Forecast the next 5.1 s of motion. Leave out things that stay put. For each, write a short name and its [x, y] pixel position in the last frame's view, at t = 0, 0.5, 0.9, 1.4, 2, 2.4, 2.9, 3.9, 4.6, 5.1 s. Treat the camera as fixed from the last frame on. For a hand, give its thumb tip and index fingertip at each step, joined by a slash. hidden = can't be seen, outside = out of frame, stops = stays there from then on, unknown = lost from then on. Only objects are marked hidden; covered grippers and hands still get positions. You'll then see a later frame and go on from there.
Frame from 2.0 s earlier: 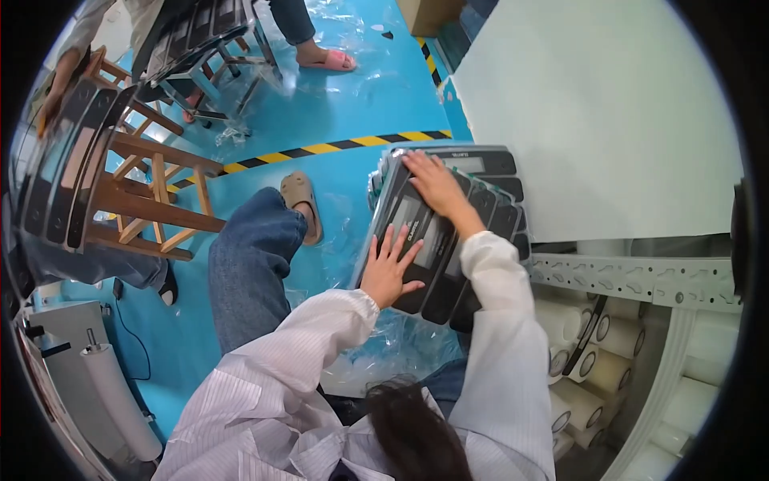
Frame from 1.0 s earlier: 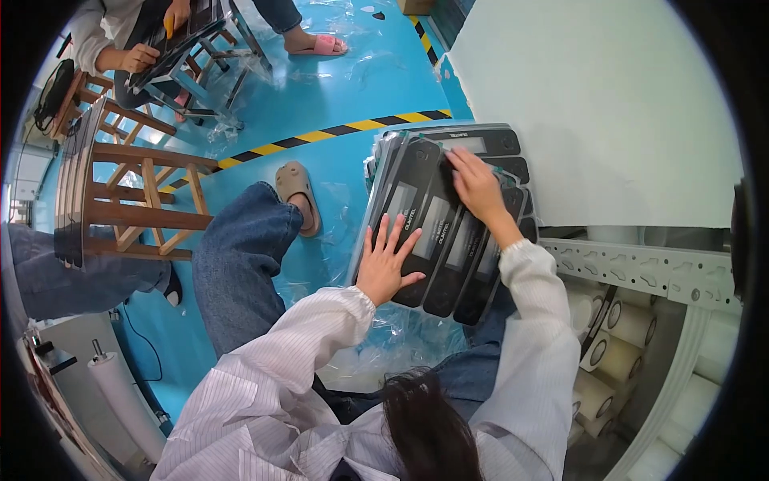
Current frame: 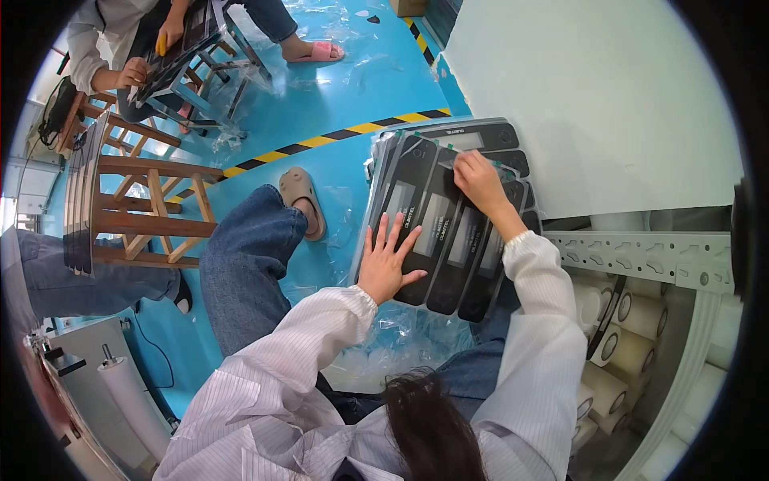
sheet of four black panels: [442, 226] [441, 228] [437, 231] [439, 231] [438, 232] [437, 229] [441, 232] [436, 238] [404, 265] [271, 205]
clear plastic film trim: [457, 153] [474, 158] [472, 204] [452, 217] [455, 227] [455, 229] [442, 234] [432, 261] [381, 285] [323, 316]
right hand: [459, 169]/[458, 165] [495, 181]/[492, 169] [487, 214]/[489, 210] [463, 229]/[468, 223] [510, 204]/[505, 190] [500, 190]/[499, 181] [438, 263]/[438, 256] [468, 243]/[465, 240] [386, 280]/[379, 276] [359, 327]/[349, 325]

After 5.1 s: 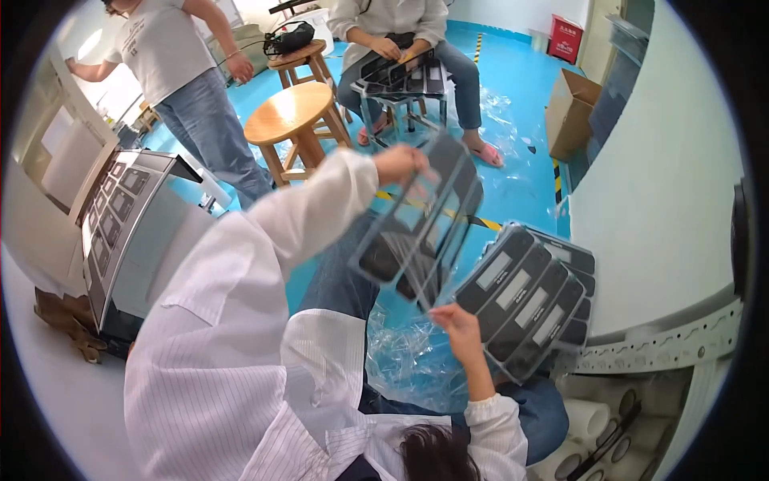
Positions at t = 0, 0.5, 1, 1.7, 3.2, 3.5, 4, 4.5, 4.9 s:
sheet of four black panels: [421, 219] [304, 103] [301, 129] [301, 129] hidden hidden hidden hidden hidden
clear plastic film trim: [421, 295] [417, 356] hidden hidden hidden hidden hidden hidden hidden
clear plastic film trim: hidden hidden hidden hidden [542, 260] [545, 267] [545, 260] [554, 281] [554, 281]
left hand: [425, 164]/[429, 168] [260, 93]/[265, 93] [251, 160]/[247, 152] [406, 377]/[420, 369] [497, 318]/[513, 297] unknown
right hand: [439, 318]/[433, 312] [415, 357]/[414, 354] [430, 326]/[422, 322] [540, 274]/[533, 268] [552, 304]/[553, 285] [540, 271]/[544, 251] [554, 290]/[562, 272] [563, 328]/[567, 309] [561, 318]/[570, 300]

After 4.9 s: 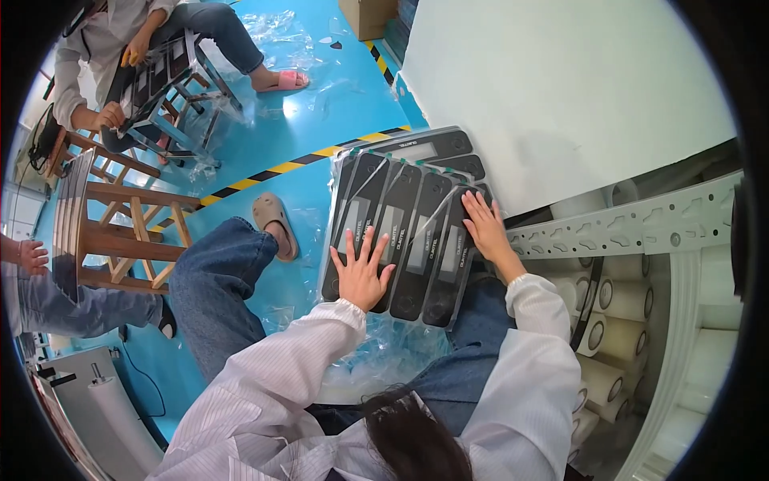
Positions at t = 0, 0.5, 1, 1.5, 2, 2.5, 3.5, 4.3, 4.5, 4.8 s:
sheet of four black panels: [405, 238] [404, 236] [401, 236] [406, 240] [405, 240] [392, 257] [374, 283] [91, 201] [74, 214] [95, 203]
clear plastic film trim: [435, 183] [443, 197] [425, 185] [437, 180] [433, 184] [402, 216] [367, 257] [309, 256] [284, 304] hidden
left hand: [391, 266]/[386, 236] [390, 266]/[386, 235] [391, 266]/[387, 236] [377, 175]/[379, 159] [405, 188]/[399, 173] [389, 217]/[388, 215] [346, 212]/[330, 217] [48, 244]/[45, 222] [50, 264]/[47, 251] [66, 273]/[67, 276]
right hand: [464, 218]/[464, 194] [459, 211]/[460, 193] [430, 214]/[423, 190] [463, 197]/[460, 176] [461, 198]/[457, 193] [415, 229]/[419, 223] [368, 259]/[368, 255] [354, 286]/[355, 278] [316, 322]/[317, 321] [346, 345]/[347, 344]

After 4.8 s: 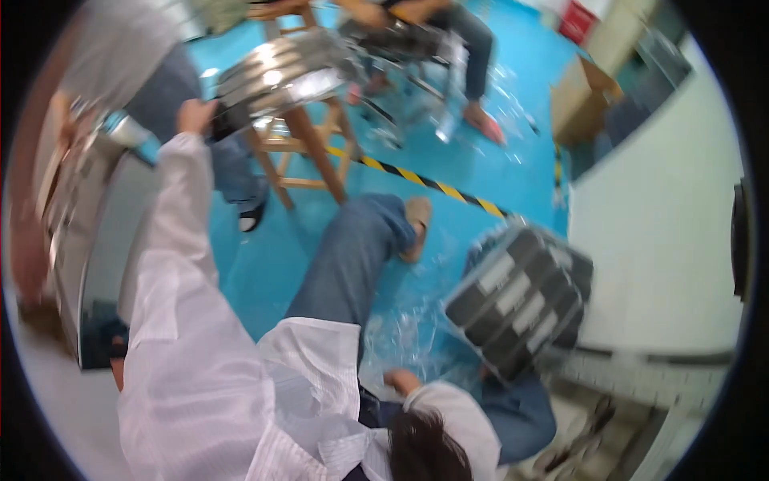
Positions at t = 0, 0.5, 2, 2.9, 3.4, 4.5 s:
sheet of four black panels: [514, 301] [514, 301] [501, 295] [500, 296] [500, 297] [472, 297]
clear plastic film trim: hidden hidden hidden [538, 282] [525, 261] [464, 283]
left hand: [206, 101]/[203, 104] [423, 372]/[431, 373] [496, 331]/[511, 306] [503, 230]/[504, 225] [518, 249]/[518, 241] [495, 231]/[492, 219]
right hand: [380, 354]/[379, 353] [385, 374]/[385, 360] [508, 242]/[514, 222] [538, 292]/[542, 289] [528, 280]/[530, 276] [477, 288]/[475, 287]

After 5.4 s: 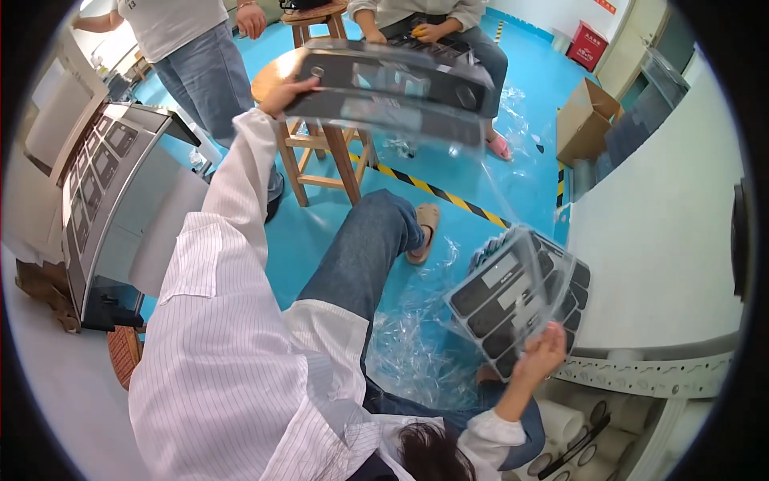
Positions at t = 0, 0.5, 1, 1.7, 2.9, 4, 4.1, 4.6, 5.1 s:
sheet of four black panels: [387, 96] [317, 79] [338, 65] hidden hidden hidden hidden hidden hidden
sheet of four black panels: [512, 301] [512, 301] [512, 301] [511, 311] [511, 312] [510, 311] [509, 311] [508, 318] [511, 320]
clear plastic film trim: hidden hidden hidden hidden hidden [556, 297] [543, 323] stops
left hand: [322, 82]/[326, 74] [232, 88]/[232, 89] [445, 358]/[459, 357] [435, 332]/[444, 329] [474, 348]/[498, 330] [529, 242]/[537, 235] [530, 244]/[540, 239] [552, 274]/[556, 266] [538, 300]/[540, 297]
right hand: [546, 328]/[547, 324] [375, 349]/[375, 347] [390, 377]/[379, 361] [530, 266]/[532, 250] [546, 296]/[550, 280] [556, 303]/[559, 300] [564, 316]/[564, 314] [565, 318]/[570, 303] [568, 319]/[572, 321]

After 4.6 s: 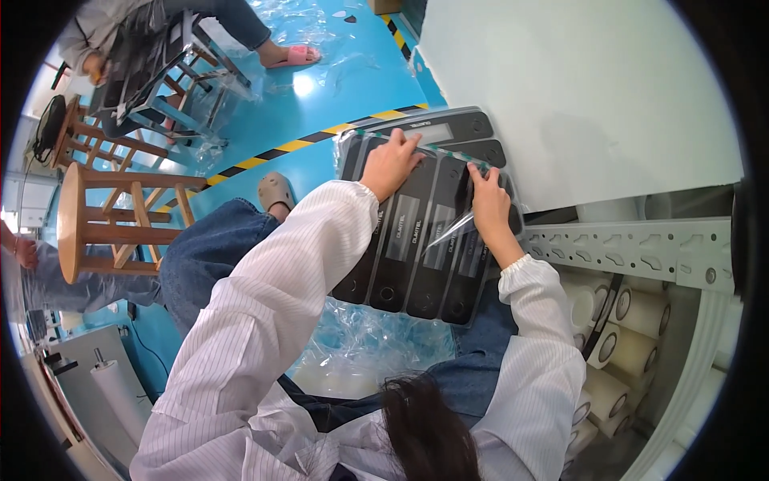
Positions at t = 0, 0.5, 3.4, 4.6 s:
sheet of four black panels: [416, 228] [421, 229] [263, 351] hidden
left hand: [420, 155]/[419, 141] [423, 202]/[423, 196] [363, 332]/[361, 320] [185, 257]/[199, 259]
right hand: [482, 186]/[475, 165] [486, 184]/[493, 184] [327, 354]/[330, 334] unknown

